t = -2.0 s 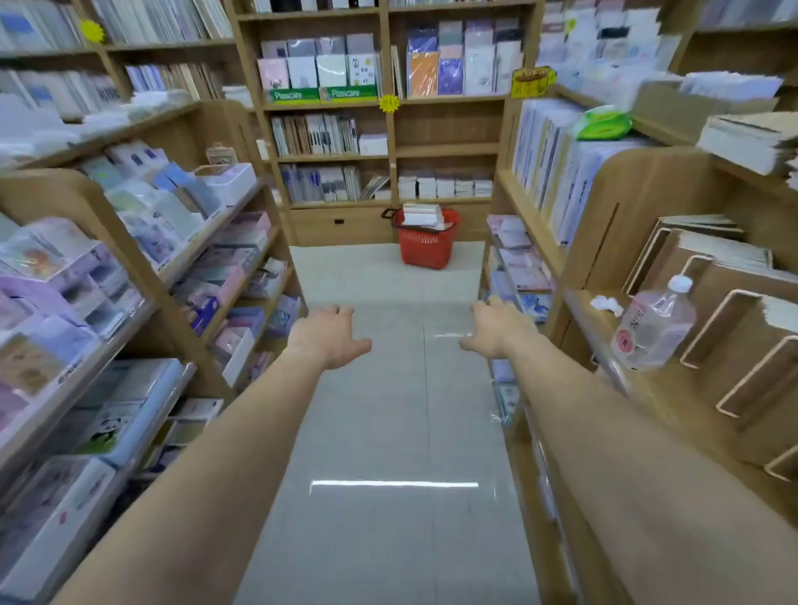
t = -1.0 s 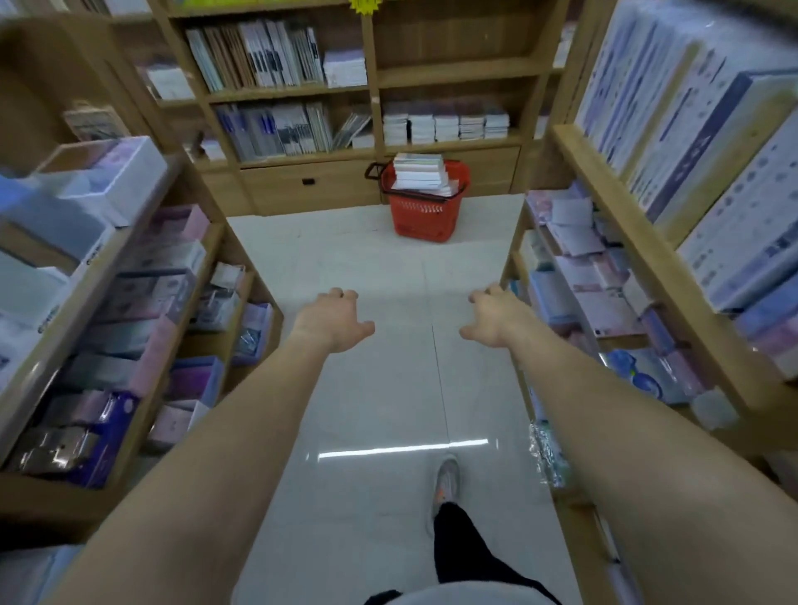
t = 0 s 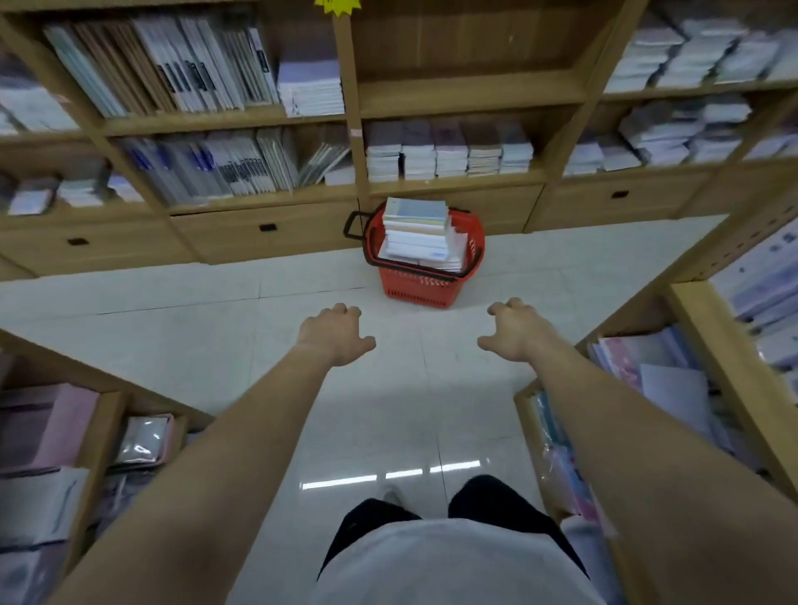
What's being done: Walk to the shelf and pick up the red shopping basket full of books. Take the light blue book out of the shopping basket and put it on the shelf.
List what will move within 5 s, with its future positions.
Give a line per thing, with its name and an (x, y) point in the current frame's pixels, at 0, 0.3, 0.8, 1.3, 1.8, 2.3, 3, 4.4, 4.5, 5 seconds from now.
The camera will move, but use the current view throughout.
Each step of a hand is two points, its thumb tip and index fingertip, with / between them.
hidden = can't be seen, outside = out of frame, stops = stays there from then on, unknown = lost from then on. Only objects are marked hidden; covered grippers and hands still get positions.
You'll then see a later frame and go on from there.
left hand: (372, 338)/(353, 314) (394, 241)/(378, 228) (419, 170)/(404, 167) (421, 151)/(405, 155) (470, 159)/(448, 172) (488, 187)/(472, 204) (438, 219)/(428, 232) (437, 217)/(424, 220) (437, 217)/(423, 221) (434, 225)/(417, 230)
right hand: (480, 342)/(495, 313) (483, 249)/(495, 234) (488, 157)/(495, 146) (466, 119)/(464, 115) (485, 125)/(473, 126) (493, 144)/(477, 144) (436, 209)/(425, 202) (435, 217)/(423, 205) (433, 215)/(421, 205) (434, 217)/(418, 209)

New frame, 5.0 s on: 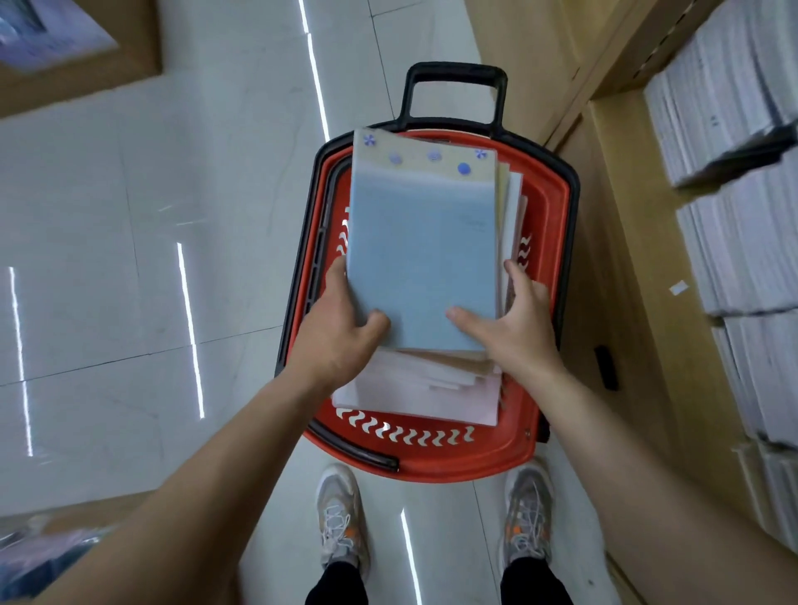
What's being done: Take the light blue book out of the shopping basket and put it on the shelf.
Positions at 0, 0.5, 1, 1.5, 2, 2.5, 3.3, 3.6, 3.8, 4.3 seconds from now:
stack of notebooks with light blue cover: (423, 242) (424, 242) (418, 242) (377, 251) (349, 289) (338, 295) (335, 303) (309, 337) (225, 377) hidden
left hand: (383, 312)/(357, 254) (381, 311)/(356, 255) (396, 281)/(349, 259) (360, 290)/(311, 263) (333, 307)/(300, 294) (320, 318)/(303, 305) (323, 327)/(294, 311) (285, 367)/(251, 329) (160, 425)/(132, 332) unknown
right hand: (452, 313)/(503, 258) (427, 301)/(489, 254) (430, 292)/(482, 245) (400, 282)/(455, 246) (385, 308)/(447, 272) (360, 309)/(431, 282) (351, 310)/(432, 258) (343, 352)/(446, 281) (308, 405)/(542, 270) unknown

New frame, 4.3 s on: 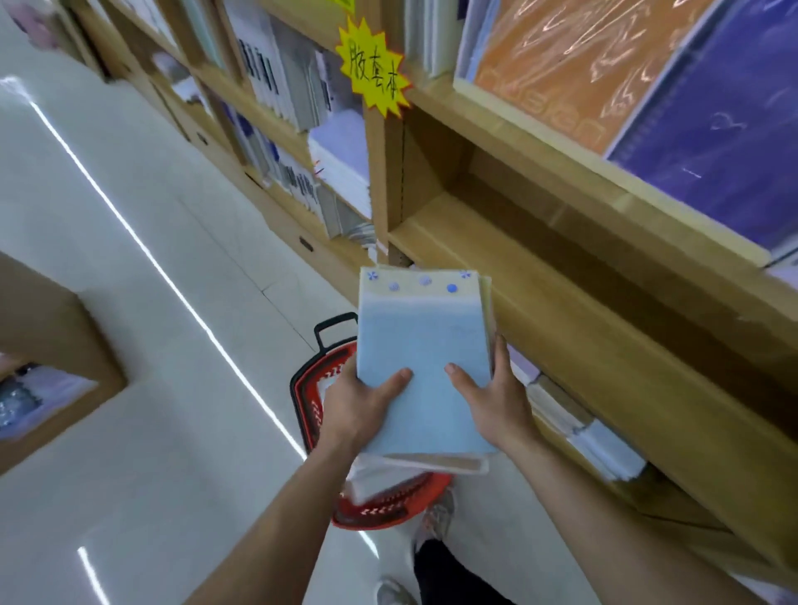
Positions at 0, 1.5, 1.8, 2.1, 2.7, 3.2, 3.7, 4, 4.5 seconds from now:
stack of notebooks with light blue cover: (424, 358) (490, 234) (504, 223) (500, 221) (499, 227) (504, 230) stops
left hand: (408, 369)/(383, 354) (469, 239)/(457, 232) (478, 233)/(473, 219) (455, 255)/(454, 238) (456, 260)/(448, 235) (450, 233)/(457, 221) (444, 268)/(448, 246) (449, 261)/(451, 233) (462, 230)/(459, 234)
right hand: (448, 368)/(485, 333) (485, 264)/(510, 265) (499, 251)/(526, 253) (479, 269)/(526, 258) (467, 285)/(519, 276) (500, 282)/(528, 280) (474, 300)/(530, 278) (486, 299)/(533, 277) (509, 257)/(532, 254)

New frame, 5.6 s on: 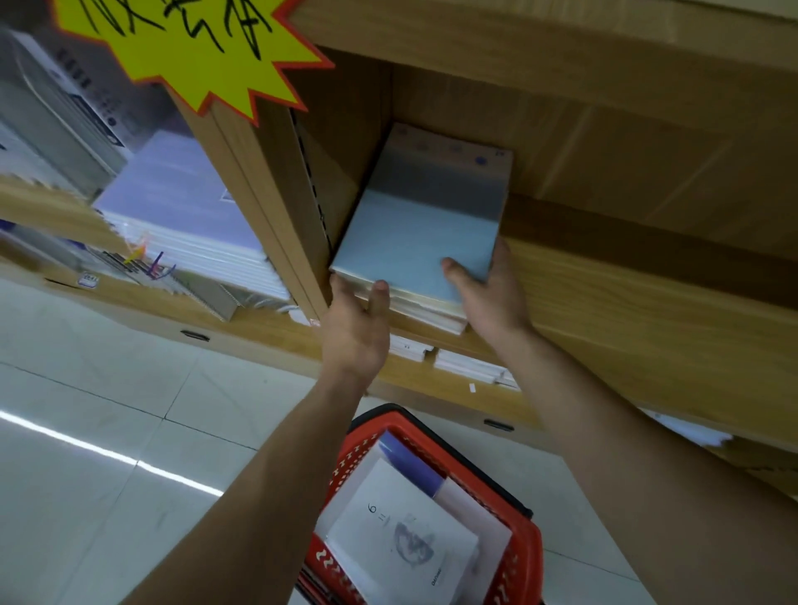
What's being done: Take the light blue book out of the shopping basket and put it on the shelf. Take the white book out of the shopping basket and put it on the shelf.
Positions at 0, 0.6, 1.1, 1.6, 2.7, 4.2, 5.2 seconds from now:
stack of white notebooks with moon picture: (403, 540) (403, 540) (403, 540) (403, 540) (403, 540) (414, 539) (409, 561)
left hand: (385, 276)/(363, 277) (375, 318)/(354, 275) (392, 316)/(363, 283) (373, 324)/(347, 275) (389, 599)/(350, 594) (407, 583)/(369, 567) (399, 574)/(360, 570)
right hand: (443, 263)/(473, 234) (441, 250)/(471, 224) (434, 250)/(481, 214) (401, 294)/(421, 231) (415, 538)/(423, 496) (423, 541)/(432, 494) (420, 564)/(434, 536)

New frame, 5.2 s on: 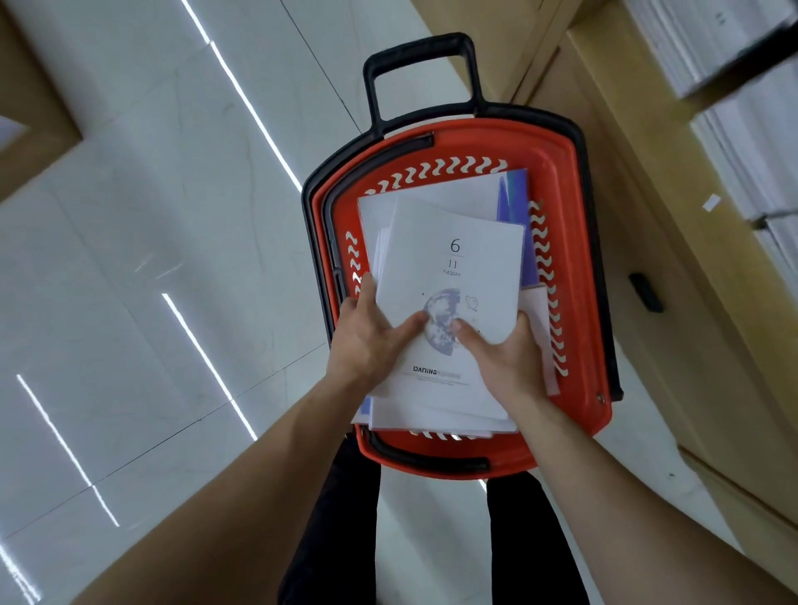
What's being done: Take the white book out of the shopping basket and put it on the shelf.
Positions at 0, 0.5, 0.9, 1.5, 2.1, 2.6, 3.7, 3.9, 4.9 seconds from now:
stack of white notebooks with moon picture: (445, 312) (577, 163) hidden hidden hidden hidden hidden hidden hidden
left hand: (429, 309)/(384, 273) (491, 158)/(362, 87) unknown
right hand: (454, 325)/(489, 317) (635, 193)/(720, 171) unknown

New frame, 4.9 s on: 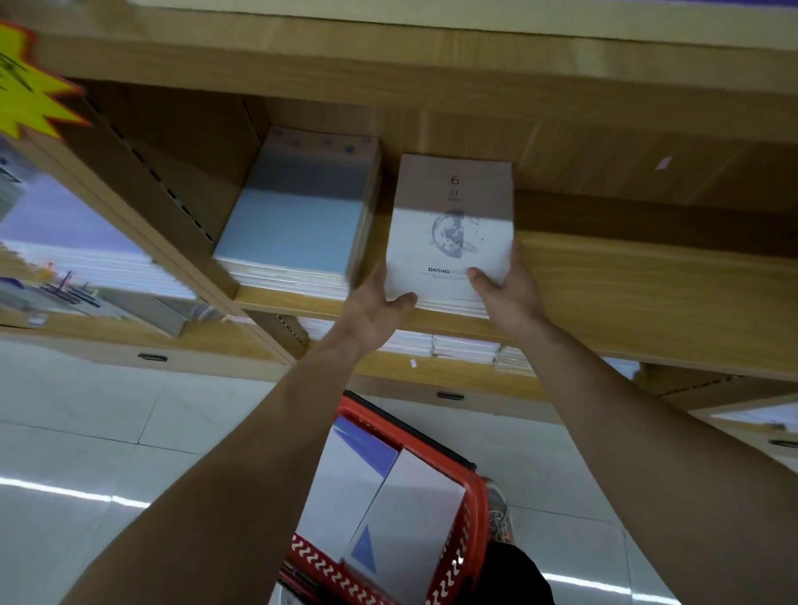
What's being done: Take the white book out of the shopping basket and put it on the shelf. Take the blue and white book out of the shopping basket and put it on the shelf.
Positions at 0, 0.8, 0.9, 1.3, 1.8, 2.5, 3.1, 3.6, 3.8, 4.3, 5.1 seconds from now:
white notebook with blue-purple top band: (345, 482) (345, 482) (345, 482) (345, 482) (345, 482) (345, 479) (348, 480) (290, 488) (259, 513) (260, 520) (285, 414)
left hand: (415, 295)/(391, 263) (414, 273)/(394, 259) (413, 277)/(395, 264) (289, 461)/(279, 455) (305, 507)/(282, 482) (334, 473)/(309, 461) (332, 481)/(319, 458) (264, 500)/(247, 494) (224, 530)/(211, 535) (223, 540)/(197, 534) (209, 434)/(186, 408)
right hand: (469, 268)/(506, 238) (471, 269)/(506, 242) (469, 272)/(508, 244) (411, 441)/(438, 403) (361, 493)/(376, 459) (365, 497)/(381, 456) (364, 499)/(380, 454) (315, 509)/(336, 459) (270, 520)/(297, 480) (259, 515)/(279, 478) (294, 423)/(319, 380)

